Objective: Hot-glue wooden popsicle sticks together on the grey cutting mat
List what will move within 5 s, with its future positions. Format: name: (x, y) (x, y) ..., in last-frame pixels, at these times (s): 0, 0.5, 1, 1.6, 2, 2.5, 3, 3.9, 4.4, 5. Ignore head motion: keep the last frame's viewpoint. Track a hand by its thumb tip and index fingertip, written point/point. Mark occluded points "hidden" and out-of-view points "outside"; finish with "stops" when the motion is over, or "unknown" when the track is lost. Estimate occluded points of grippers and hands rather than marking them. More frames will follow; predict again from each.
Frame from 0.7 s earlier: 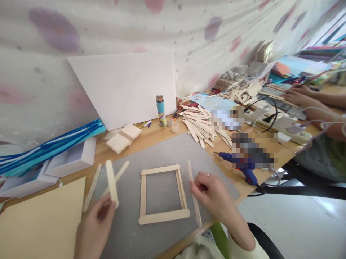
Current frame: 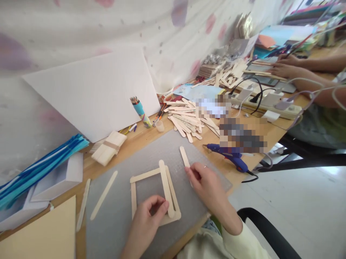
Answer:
wooden popsicle stick: (167, 189) (169, 192) (172, 193) (172, 194) (173, 196) (171, 195) (171, 192) (173, 196) stops
left hand: (169, 200)/(167, 211) (170, 200)/(167, 210) (167, 185)/(167, 193) (166, 185)/(166, 193) (161, 188)/(164, 196) (160, 188)/(162, 195) (168, 187)/(168, 195) (168, 190)/(167, 199) (168, 186)/(168, 195) (168, 186)/(169, 194)
right hand: (185, 167)/(191, 179) (171, 186)/(174, 194) (174, 187)/(177, 196) (173, 189)/(179, 199) (173, 192)/(174, 198) (172, 188)/(175, 198) (173, 186)/(177, 195) (220, 169)/(230, 184) (215, 155)/(227, 163) (236, 159)/(253, 156)

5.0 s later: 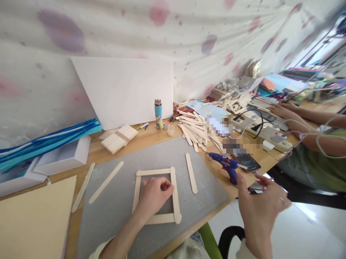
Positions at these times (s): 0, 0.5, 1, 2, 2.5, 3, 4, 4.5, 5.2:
square popsicle-stick frame: (156, 196) (156, 196) (157, 195) (156, 192) (153, 191) (152, 186) (158, 179) (159, 174) (156, 181)
wooden popsicle stick: (175, 196) (176, 194) (177, 194) (178, 194) (175, 192) (174, 188) (158, 174) (159, 172) (154, 179)
left hand: (172, 185)/(171, 192) (167, 185)/(169, 190) (139, 195)/(134, 198) (137, 166)/(140, 170) (152, 167)/(142, 177) (180, 173)/(173, 172) (119, 188)/(90, 166) (99, 185)/(102, 168) (118, 194)/(121, 177)
right hand: (239, 171)/(252, 173) (175, 185)/(181, 196) (176, 184)/(183, 195) (181, 185)/(181, 195) (178, 186)/(176, 192) (177, 185)/(175, 191) (177, 191)/(180, 174) (176, 184)/(178, 172) (176, 189)/(177, 174)

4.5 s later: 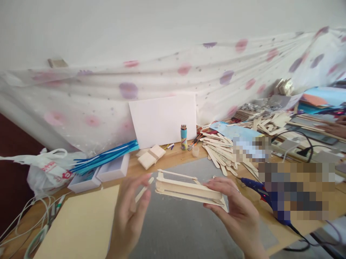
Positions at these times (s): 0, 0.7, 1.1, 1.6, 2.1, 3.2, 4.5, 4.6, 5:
square popsicle-stick frame: (189, 189) (187, 194) (184, 195) (181, 195) (181, 228) (184, 225) (188, 230) (188, 228) (188, 227)
wooden popsicle stick: (189, 187) (185, 192) (182, 194) (181, 188) (188, 199) (220, 190) (214, 187) stops
left hand: (148, 188)/(149, 176) (160, 197)/(160, 186) (158, 198)/(158, 185) (166, 197)/(160, 177) (168, 195)/(170, 200) (161, 210)/(163, 210) (192, 204)/(191, 192) (203, 208)/(201, 197) (205, 203)/(206, 201)
right hand: (205, 200)/(207, 188) (206, 205)/(206, 190) (204, 207)/(204, 192) (202, 197)/(202, 191) (197, 203)/(198, 202) (223, 197)/(226, 202) (213, 192)/(210, 191) stops

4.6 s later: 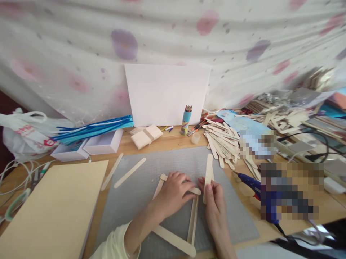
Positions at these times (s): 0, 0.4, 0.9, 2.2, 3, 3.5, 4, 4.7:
square popsicle-stick frame: (175, 213) (175, 212) (173, 210) (172, 197) (178, 177) (175, 177) (172, 176) (167, 131)
wooden popsicle stick: (208, 178) (207, 178) (203, 178) (213, 184) (211, 180) (208, 177) (230, 184) (214, 127)
left hand: (193, 196)/(194, 186) (196, 192)/(197, 190) (193, 192)/(196, 192) (192, 176)/(192, 178) (185, 155)/(176, 161) unknown
right hand: (208, 184)/(203, 181) (207, 184)/(203, 182) (205, 183)/(200, 184) (215, 191)/(207, 190) (214, 192)/(204, 191) (215, 192)/(205, 191) (219, 197)/(209, 184) (216, 142)/(211, 145)

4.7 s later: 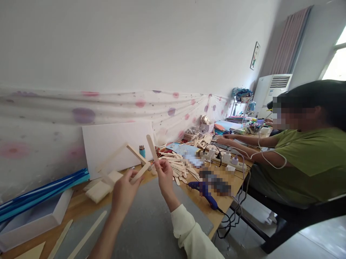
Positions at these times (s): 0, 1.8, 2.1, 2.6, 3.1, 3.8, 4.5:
square popsicle-stick frame: (124, 165) (140, 171) (141, 171) (140, 169) (145, 166) (145, 163) (153, 159)
wooden popsicle stick: (154, 153) (123, 157) (117, 156) (120, 161) (129, 163) (123, 164) (137, 175)
left hand: (142, 176)/(141, 177) (128, 159)/(122, 158) (127, 160)/(124, 161) (128, 162)/(127, 164) (138, 162)/(139, 169) (137, 163)/(136, 169) (142, 167)/(140, 157)
right hand: (156, 160)/(157, 165) (153, 171)/(157, 176) (154, 170)/(160, 172) (152, 171)/(160, 169) (152, 171)/(159, 172) (158, 168)/(161, 166) (158, 153)/(154, 155)

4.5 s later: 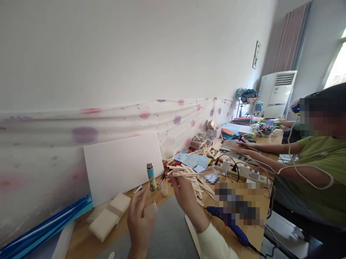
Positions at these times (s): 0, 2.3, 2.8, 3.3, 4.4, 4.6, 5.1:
square popsicle-stick frame: (165, 183) (211, 168) (177, 204) (163, 231) (141, 213) (143, 209) (147, 208)
wooden popsicle stick: (148, 212) hidden hidden (137, 204) (108, 203) (109, 200) (113, 199)
left hand: (153, 198)/(151, 185) (144, 201)/(147, 201) unknown
right hand: (170, 176)/(165, 178) (188, 166)/(191, 162) (148, 221)/(151, 214) (141, 254)/(145, 254) (173, 210)/(175, 206) (173, 212)/(169, 220) (166, 215)/(172, 239)

